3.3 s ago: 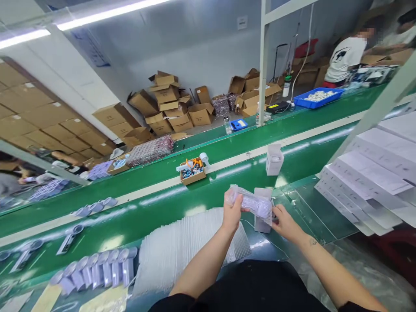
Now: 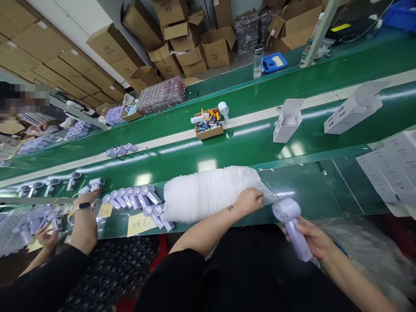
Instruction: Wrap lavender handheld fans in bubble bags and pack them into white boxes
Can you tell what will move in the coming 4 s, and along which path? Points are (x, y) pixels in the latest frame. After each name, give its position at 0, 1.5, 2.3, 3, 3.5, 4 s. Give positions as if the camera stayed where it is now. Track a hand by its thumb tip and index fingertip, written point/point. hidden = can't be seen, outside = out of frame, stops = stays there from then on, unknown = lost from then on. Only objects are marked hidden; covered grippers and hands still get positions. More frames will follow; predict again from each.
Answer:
lavender handheld fan: (292, 227) (283, 218) (274, 209) (265, 212) (277, 213) (292, 199)
clear bubble bag: (265, 192) (266, 198) (267, 200) (257, 196) (269, 203) (285, 195)
white product box: hidden hidden (370, 203) (382, 192) (285, 188) (283, 185)
left hand: (263, 199)/(263, 202) (281, 203)/(282, 205) (269, 188)/(263, 186) (252, 173)/(246, 171) (268, 199)/(269, 194) (289, 212)/(289, 198)
right hand: (293, 223)/(286, 215) (281, 208)/(282, 210) (344, 216)/(367, 220) (385, 215)/(392, 220) (280, 205)/(286, 198) (279, 205)/(288, 192)

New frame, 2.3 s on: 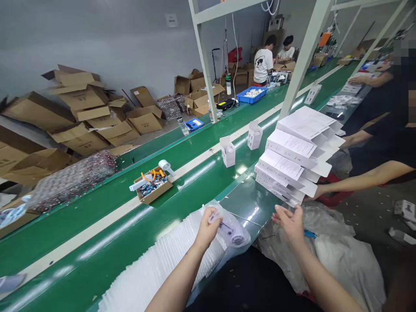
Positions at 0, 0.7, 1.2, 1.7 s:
lavender handheld fan: (229, 231) (219, 233) (232, 229) (240, 215)
clear bubble bag: (227, 228) (215, 228) (228, 229) (239, 215)
white product box: (276, 189) (276, 180) (239, 208) (236, 206)
left hand: (223, 216)/(220, 217) (201, 211)/(199, 212) (227, 226)/(225, 221) (247, 227)/(242, 215)
right hand: (271, 205)/(284, 200) (280, 192)/(287, 193) (242, 226)/(243, 216) (241, 226)/(241, 210)

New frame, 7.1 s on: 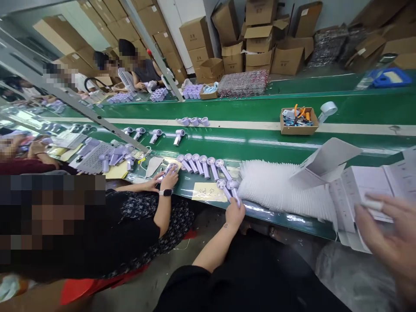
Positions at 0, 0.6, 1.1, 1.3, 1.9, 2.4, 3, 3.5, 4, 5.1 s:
lavender handheld fan: (235, 192) (326, 231) (387, 307) (371, 286) (380, 298) (365, 294) (365, 291) outside (348, 258) (324, 114)
clear bubble bag: hidden hidden (334, 196) (345, 208) (338, 211) (338, 222) (347, 231) outside (356, 254) (309, 125)
white product box: (325, 165) (325, 165) (325, 165) (325, 165) (325, 165) (325, 165) (325, 165) (325, 165) (325, 165) (288, 143)
left hand: (241, 203)/(238, 201) (309, 229)/(301, 235) (343, 228)/(337, 226) (328, 220)/(329, 223) (331, 236)/(322, 232) (339, 256)/(338, 258) (345, 285)/(349, 290) (375, 299)/(371, 288) (359, 245)/(345, 213) (289, 121)/(299, 118)
right hand: (351, 211)/(358, 205) (324, 225)/(314, 220) (397, 303)/(373, 279) (385, 292)/(353, 262) (386, 298)/(359, 273) (369, 292)/(354, 267) (363, 276)/(364, 275) outside (400, 267)/(413, 297) (303, 145)/(313, 127)

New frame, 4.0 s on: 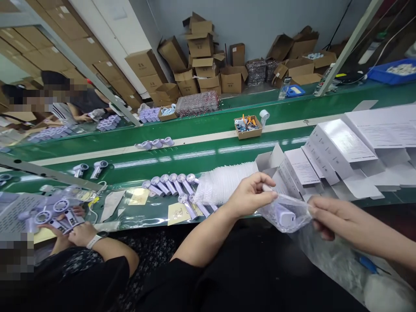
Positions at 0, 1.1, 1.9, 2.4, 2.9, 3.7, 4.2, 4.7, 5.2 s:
lavender handheld fan: (283, 215) (241, 129) (241, 141) hidden hidden hidden hidden hidden hidden
clear bubble bag: (286, 210) (241, 129) (241, 141) hidden hidden hidden hidden hidden hidden
white product box: (270, 163) (241, 146) (239, 153) (255, 146) (274, 137) stops
lavender handheld fan: hidden hidden hidden (201, 196) (192, 204) (223, 186) (252, 188) (261, 190) (262, 193)
clear bubble bag: hidden hidden hidden hidden hidden (214, 182) (238, 179) (237, 176) (239, 167)
left hand: (280, 201)/(275, 184) (228, 129)/(234, 126) (239, 144)/(238, 141) (200, 166)/(204, 168) (202, 210)/(196, 212) (218, 192)/(219, 189) (244, 190)/(243, 190) (245, 181)/(245, 179) (244, 185)/(246, 185)
right hand: (308, 207)/(319, 223) (249, 145)/(252, 130) (242, 147)/(240, 137) unknown

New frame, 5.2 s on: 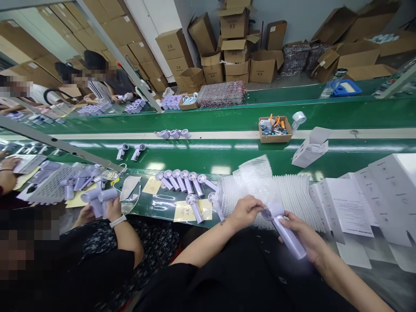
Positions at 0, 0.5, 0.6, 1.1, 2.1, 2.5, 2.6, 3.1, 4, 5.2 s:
lavender handheld fan: (285, 229) (288, 227) (287, 227) (285, 227) (280, 234) (282, 231) (282, 226) (276, 224) (279, 235) (305, 217)
clear bubble bag: (259, 184) (258, 197) (256, 197) (252, 190) (251, 195) (253, 195) (252, 190) (248, 192) (253, 186) (301, 210)
left hand: (262, 209)/(264, 209) (266, 219)/(270, 218) (267, 217)/(272, 217) (271, 209)/(273, 210) (279, 223)/(269, 200) (278, 237)/(281, 222) (276, 228)/(270, 206) (266, 207)/(269, 208) (271, 215)/(272, 217) (290, 197)/(286, 199)
right hand: (279, 220)/(278, 213) (283, 217)/(283, 217) (283, 218)/(283, 216) (279, 218)/(286, 213) (272, 231)/(278, 209) (276, 224)/(278, 213) (280, 217)/(283, 208) (278, 219)/(279, 210) (271, 225)/(278, 205) (331, 217)/(341, 230)

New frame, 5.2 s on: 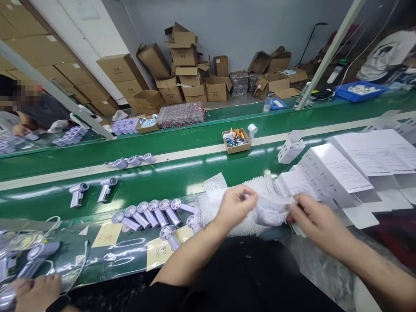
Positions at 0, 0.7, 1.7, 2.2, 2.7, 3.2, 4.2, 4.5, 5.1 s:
lavender handheld fan: (270, 213) (219, 192) (251, 159) hidden hidden hidden hidden hidden hidden
clear bubble bag: (268, 208) (214, 188) (251, 159) hidden hidden hidden hidden hidden hidden
white product box: (296, 186) (294, 193) (253, 156) (253, 159) (262, 155) (271, 151) stops
lavender handheld fan: (194, 224) (194, 224) (194, 224) (194, 224) (194, 224) (157, 236) (223, 175) (225, 194) (240, 236)
clear bubble bag: hidden hidden hidden hidden hidden hidden (217, 184) (216, 193) (229, 207)
left hand: (257, 199)/(255, 203) (204, 181)/(202, 185) (251, 151)/(248, 149) (254, 160)/(253, 159) (218, 181)/(219, 182) (180, 241)/(183, 246) (222, 188)/(223, 189) (219, 194)/(223, 195) (232, 222)/(235, 219)
right hand: (288, 206)/(296, 214) (291, 203)/(285, 209) (248, 168)/(250, 156) (252, 170)/(252, 161) unknown

